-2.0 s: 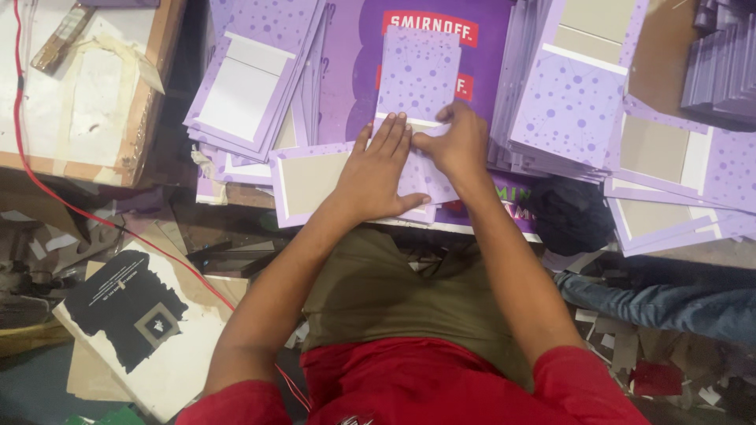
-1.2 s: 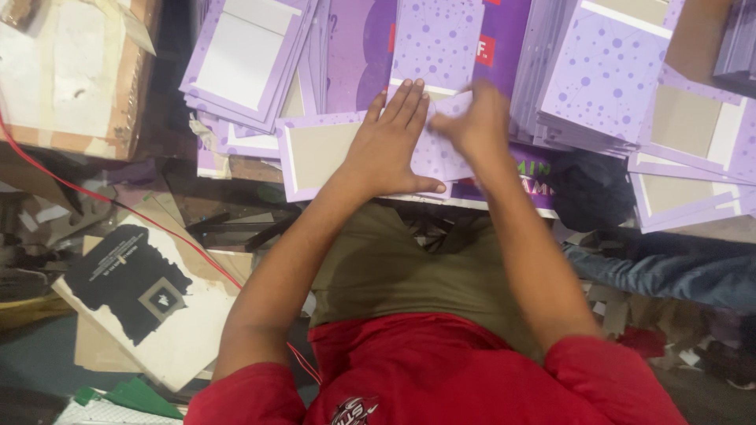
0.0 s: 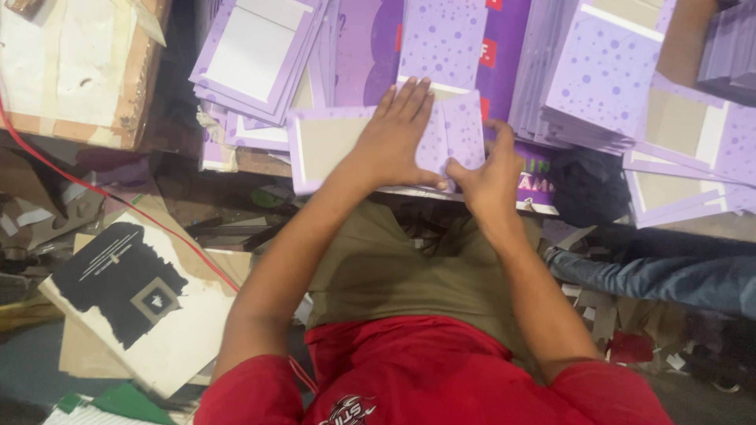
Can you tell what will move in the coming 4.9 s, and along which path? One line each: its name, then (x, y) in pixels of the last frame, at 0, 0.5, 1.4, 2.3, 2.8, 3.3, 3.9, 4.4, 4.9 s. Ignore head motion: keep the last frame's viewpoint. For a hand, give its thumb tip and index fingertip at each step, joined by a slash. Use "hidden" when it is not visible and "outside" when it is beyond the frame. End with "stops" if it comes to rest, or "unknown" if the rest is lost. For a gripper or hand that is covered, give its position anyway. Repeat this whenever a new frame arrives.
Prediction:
purple dotted card with grey panel: (387, 145) (402, 141) (404, 136) (406, 120) (404, 114) (398, 132) stops
left hand: (440, 190)/(427, 93) (429, 174)/(414, 98) (358, 148)/(351, 108) (359, 109)/(345, 73) (354, 132)/(363, 103) (339, 155)/(337, 126) (409, 136)/(391, 93) (409, 101)/(383, 78) (419, 159)/(396, 94)
right hand: (454, 160)/(488, 122) (463, 135)/(478, 119) (406, 113)/(415, 111) (420, 145)/(437, 139) (406, 97)/(422, 93) (411, 131)/(428, 137) (423, 160)/(475, 82) (456, 130)/(455, 115) (461, 130)/(459, 113)

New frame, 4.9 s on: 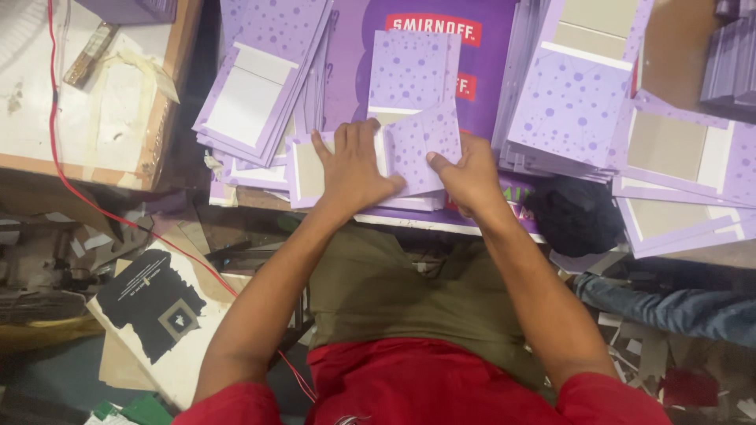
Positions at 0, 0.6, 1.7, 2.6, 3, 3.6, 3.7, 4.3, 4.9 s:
purple dotted card with grey panel: (380, 161) (385, 149) (268, 77) stops
purple dotted card with grey panel: (408, 106) (408, 106) (442, 121) (392, 162) (388, 156) (386, 155) (385, 158) (370, 158) (368, 163)
left hand: (396, 183)/(371, 126) (394, 193)/(385, 139) (426, 123)/(378, 88) (401, 151)/(393, 111) (398, 186)/(403, 127) (436, 204)/(437, 130) (437, 202)/(437, 127) (413, 123)/(390, 98) (426, 198)/(411, 141)
right hand: (430, 154)/(428, 139) (440, 147)/(444, 130) (450, 174)/(471, 155) (443, 157)/(438, 148) (450, 160)/(448, 145) (449, 160)/(457, 144) (449, 155)/(457, 140) (435, 150)/(440, 148) (437, 148)/(435, 145)

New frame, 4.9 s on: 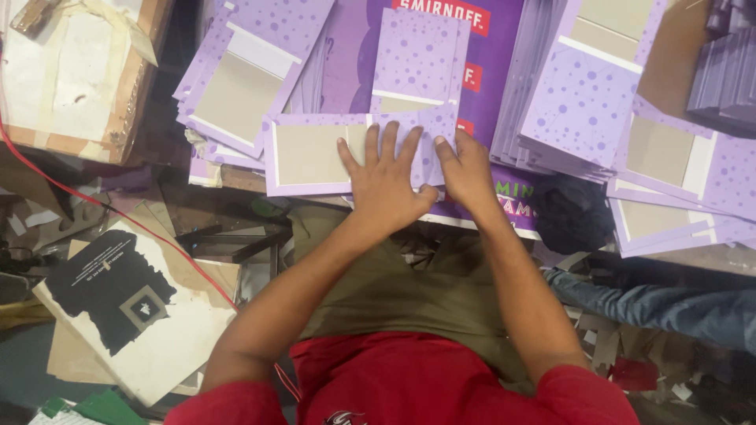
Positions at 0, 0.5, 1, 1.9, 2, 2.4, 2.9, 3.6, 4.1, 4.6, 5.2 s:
purple dotted card with grey panel: (369, 153) (382, 151) (264, 56) (261, 53) (261, 53) (261, 53) (261, 53) (261, 53) (261, 53) hidden hidden
purple dotted card with grey panel: (416, 94) (416, 94) (429, 101) (399, 161) (397, 162) (388, 152) (381, 159) (395, 166) (393, 164) (276, 53) (262, 44)
left hand: (426, 192)/(413, 131) (404, 200)/(421, 107) (323, 27)/outside (411, 138)/(399, 117) (405, 138)/(397, 124) (399, 148)/(398, 104) (417, 212)/(431, 137) (424, 208)/(430, 124) (419, 206)/(426, 124) (330, 36)/outside (425, 125)/(386, 90)
right hand: (439, 140)/(436, 137) (477, 140)/(457, 134) (445, 149)/(461, 134) (471, 170)/(477, 156) (469, 172)/(475, 157) (444, 166)/(463, 144) (441, 172)/(459, 151) (449, 128)/(474, 117) (449, 191)/(481, 167) (438, 165)/(483, 131) (444, 175)/(469, 160)

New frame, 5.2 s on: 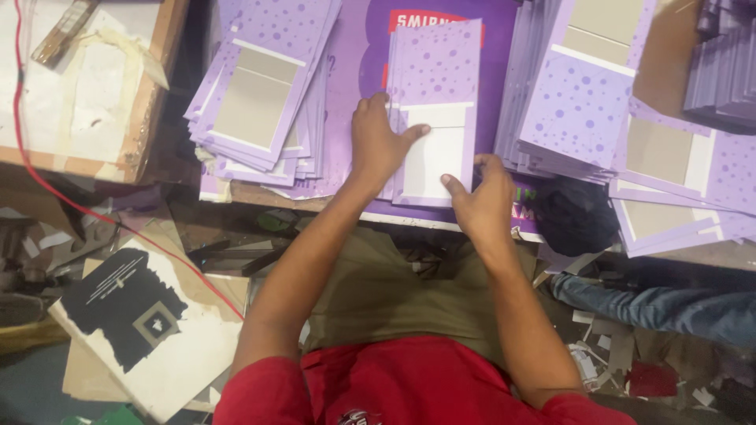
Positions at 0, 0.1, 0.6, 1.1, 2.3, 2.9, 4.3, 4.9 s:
purple dotted card with white panel: (436, 113) (441, 112) (397, 174) (399, 169) (395, 155) (383, 156) (381, 156) (298, 48)
left hand: (427, 130)/(387, 96) (427, 127)/(392, 97) (395, 153)/(395, 131) (397, 145)/(380, 116) (389, 122)/(384, 102) (425, 144)/(407, 93) (428, 140)/(411, 100) outside
right hand: (447, 178)/(471, 163) (449, 179)/(471, 161) (444, 170)/(494, 125) (407, 142)/(447, 92) (423, 194)/(466, 138) (435, 122)/(456, 104) (432, 119)/(449, 95) (449, 181)/(493, 147)

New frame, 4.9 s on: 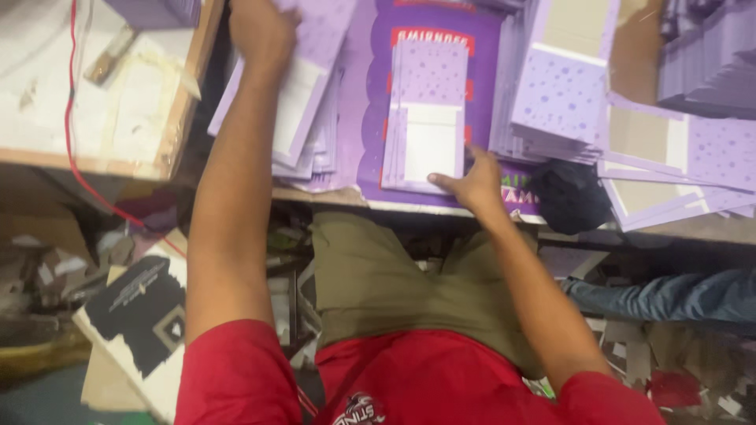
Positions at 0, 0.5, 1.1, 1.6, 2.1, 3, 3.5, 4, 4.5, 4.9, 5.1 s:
purple dotted card with white panel: (302, 61) (321, 95) stops
purple dotted card with white panel: (432, 113) (451, 95) (379, 163) (385, 157) (381, 163) (380, 166) (375, 158) (377, 158) (378, 153) (382, 152) (384, 160)
left hand: (303, 20)/(276, 11) (423, 114)/(396, 110) (365, 145)/(370, 132) (375, 145)/(365, 132) (370, 148)/(353, 147) (368, 147)/(354, 143) (363, 142)/(351, 142) (366, 143)/(352, 139) (370, 137)/(351, 125) (371, 139)/(353, 126) (371, 144)/(356, 142)
right hand: (433, 178)/(468, 146) (461, 159)/(478, 154) (419, 139)/(441, 106) (391, 149)/(405, 127) (384, 148)/(401, 128) (378, 142)/(397, 129) (392, 176)/(405, 145) (376, 138)/(392, 116) (392, 181)/(411, 150) (379, 133)/(401, 112) (382, 128)/(398, 107)

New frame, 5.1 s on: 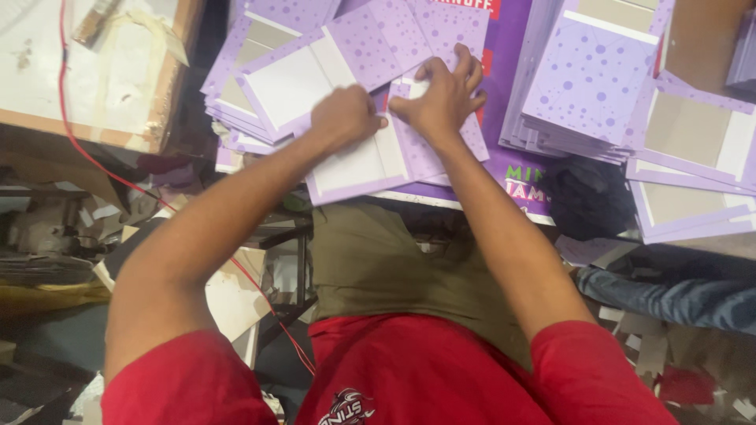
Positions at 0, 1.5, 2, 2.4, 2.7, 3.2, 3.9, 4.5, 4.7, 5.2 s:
purple dotted card with white panel: (335, 61) (335, 61) (335, 61) (335, 61) (335, 61) (335, 61) (335, 61) (389, 93) (371, 59) hidden
purple dotted card with white panel: (397, 149) (414, 144) (395, 156) (384, 165) (384, 168) (380, 164) (385, 150) (371, 77) (360, 42) (285, 18)
purple dotted card with white panel: (442, 68) (442, 68) (442, 68) (442, 68) (442, 68) (442, 68) (442, 68) (442, 68) (442, 68) (439, 119)
left hand: (385, 126)/(369, 122) (397, 112)/(395, 88) (369, 142)/(371, 127) (425, 143)/(404, 100) (427, 146)/(408, 97) (425, 141)/(404, 98) (416, 131)/(394, 97) (393, 73)/(353, 18) (384, 29)/outside (406, 88)/(378, 70)
right hand: (400, 107)/(422, 83) (394, 112)/(422, 83) (435, 131)/(466, 84) (440, 147)/(466, 122) (433, 137)/(461, 112) (437, 188)/(461, 164) (453, 170)/(470, 147) (437, 174)/(468, 134) (440, 169)/(471, 135) (444, 201)/(459, 181)

